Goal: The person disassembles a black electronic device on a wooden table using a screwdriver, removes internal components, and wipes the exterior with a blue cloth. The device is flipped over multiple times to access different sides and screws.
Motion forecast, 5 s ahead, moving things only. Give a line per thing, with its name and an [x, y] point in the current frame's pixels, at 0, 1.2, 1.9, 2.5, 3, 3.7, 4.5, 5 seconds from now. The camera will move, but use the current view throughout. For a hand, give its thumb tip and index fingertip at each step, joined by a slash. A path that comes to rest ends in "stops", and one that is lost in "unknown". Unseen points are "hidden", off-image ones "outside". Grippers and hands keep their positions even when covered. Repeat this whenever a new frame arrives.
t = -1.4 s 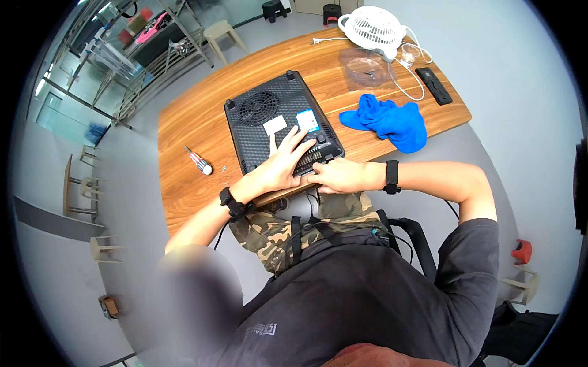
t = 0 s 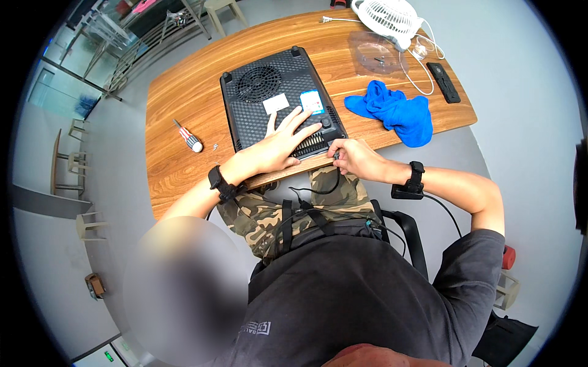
left hand: [296, 163]/[319, 127] [294, 158]/[315, 125] [295, 166]/[314, 127] [258, 146]/[258, 104] [253, 160]/[260, 110] [245, 164]/[261, 105] stops
right hand: [336, 162]/[333, 157] [334, 121]/[337, 111] [284, 64]/[295, 48] [288, 79]/[296, 58] [292, 83]/[295, 59] [293, 77]/[296, 56] [291, 73]/[294, 55] [294, 71]/[298, 57]

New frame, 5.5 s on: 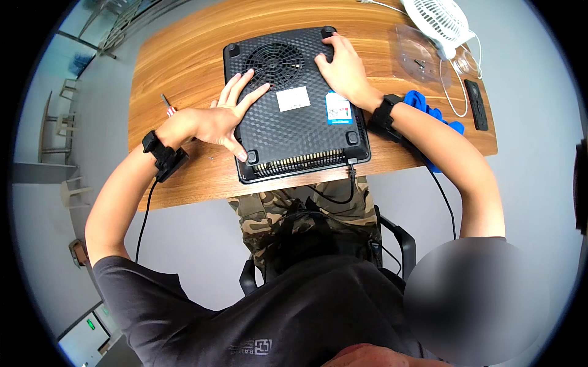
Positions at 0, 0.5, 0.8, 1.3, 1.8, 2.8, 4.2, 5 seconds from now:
black laptop cooling pad: [294, 102] [304, 106] [309, 107] [307, 95] [302, 92] [271, 143] stops
stars-and-stripes screwdriver: [171, 110] [171, 110] [171, 110] [171, 110] [171, 110] [171, 110] [159, 80] [239, 88]
left hand: [239, 165]/[266, 86] [236, 159]/[264, 86] [231, 162]/[266, 92] [232, 174]/[270, 114] [229, 174]/[273, 121] [213, 137]/[211, 130] [222, 130]/[224, 126] [222, 113]/[219, 110]
right hand: [320, 54]/[328, 40] [326, 88]/[326, 65] [335, 102]/[333, 80] [339, 102]/[334, 85] [346, 109]/[336, 92] [264, 78]/[268, 68] [172, 89]/[188, 82] [266, 79]/[259, 60]

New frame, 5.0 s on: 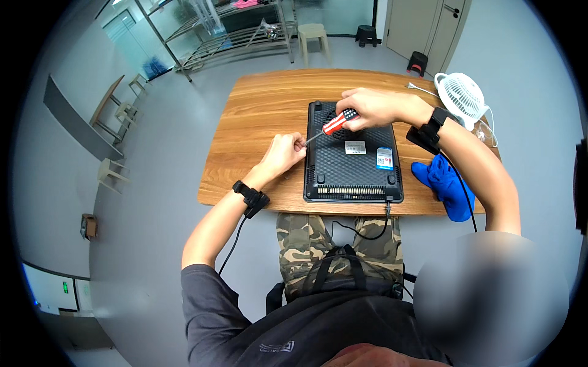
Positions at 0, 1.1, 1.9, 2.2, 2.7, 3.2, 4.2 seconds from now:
stars-and-stripes screwdriver: [334, 125] [335, 128] [311, 162] [307, 168] [304, 174] [304, 175] [304, 167]
small silver screw: [304, 144] [304, 149] [312, 188] [311, 191] hidden hidden hidden
left hand: [303, 149]/[300, 147] [305, 151]/[305, 146] [306, 189]/[312, 182] [306, 191]/[309, 188] [306, 192]/[310, 185] [304, 191]/[307, 184] [312, 178]/[305, 171]
right hand: [348, 126]/[343, 115] [348, 129]/[344, 119] [322, 160]/[317, 146] [318, 163]/[316, 151] [312, 170]/[307, 157] [312, 173]/[304, 161] [305, 166]/[303, 154]

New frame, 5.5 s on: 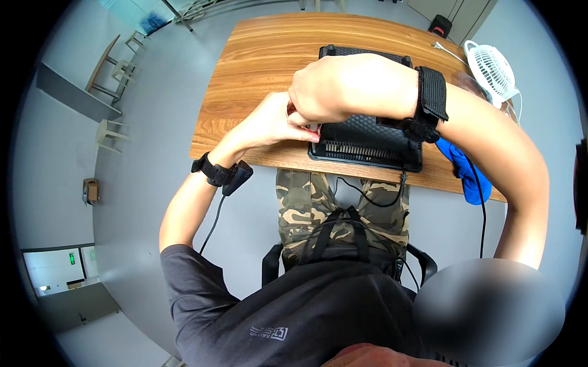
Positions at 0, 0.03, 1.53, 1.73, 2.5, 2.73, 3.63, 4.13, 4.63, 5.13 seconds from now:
stars-and-stripes screwdriver: [311, 126] [310, 126] [303, 132] [306, 132] [299, 130] [297, 130] [300, 125] [299, 129] [304, 118] [306, 124]
left hand: [317, 142]/[313, 122] [316, 142]/[313, 122] [306, 140]/[304, 127] [310, 142]/[308, 126] [312, 139]/[309, 122] [305, 143]/[305, 128] [307, 141]/[309, 122] [313, 145]/[315, 125] [317, 136]/[317, 117] [320, 133]/[314, 115]
right hand: [310, 117]/[320, 113] [311, 118]/[319, 114] [298, 127]/[304, 113] [297, 123]/[308, 115] [309, 128]/[312, 120] [303, 128]/[309, 117] [279, 127]/[316, 113] [297, 129]/[311, 123] [311, 125]/[309, 110] [303, 127]/[309, 110]

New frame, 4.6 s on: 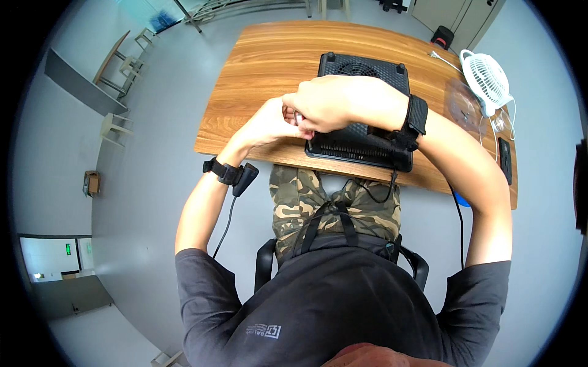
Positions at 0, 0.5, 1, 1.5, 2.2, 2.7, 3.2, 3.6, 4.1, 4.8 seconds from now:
stars-and-stripes screwdriver: [299, 120] [300, 126] [300, 124] [300, 122] [318, 98] [374, 83] [421, 95] [420, 99] [424, 105] [445, 134]
left hand: [310, 138]/[311, 120] [312, 134]/[308, 118] [314, 138]/[314, 125] [305, 138]/[309, 131] [289, 133]/[288, 129] [340, 118]/[337, 113] [376, 127]/[375, 119] [383, 127]/[382, 120] [387, 130]/[383, 122] [416, 164]/[416, 154]
right hand: [303, 127]/[302, 113] [296, 129]/[302, 113] [294, 126]/[314, 118] [300, 133]/[311, 126] [313, 100]/[331, 81] [377, 82]/[393, 69] [428, 95]/[433, 78] [428, 98]/[434, 82] [430, 103]/[438, 87] [442, 131]/[452, 113]

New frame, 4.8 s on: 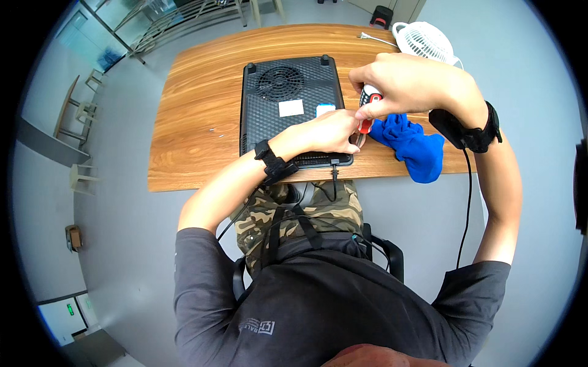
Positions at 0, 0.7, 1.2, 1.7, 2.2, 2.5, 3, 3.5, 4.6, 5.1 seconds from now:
stars-and-stripes screwdriver: [367, 117] [364, 130] [363, 131] [359, 134] [364, 128] [363, 130] [362, 128] [358, 125] stops
left hand: [355, 153]/[353, 143] [348, 157]/[349, 149] [348, 156]/[350, 151] [352, 155]/[351, 142] [364, 151]/[350, 135] [362, 150]/[348, 138] [357, 148]/[355, 136] [358, 146]/[350, 133] [360, 149]/[359, 128] [359, 148]/[361, 128]
right hand: [360, 116]/[372, 93] [363, 131]/[374, 106] [362, 132]/[372, 107] [354, 133]/[373, 112] [361, 138]/[371, 115] [366, 137]/[373, 115] [366, 133]/[366, 114] [355, 132]/[368, 121] [351, 129]/[373, 122] [352, 132]/[370, 127]

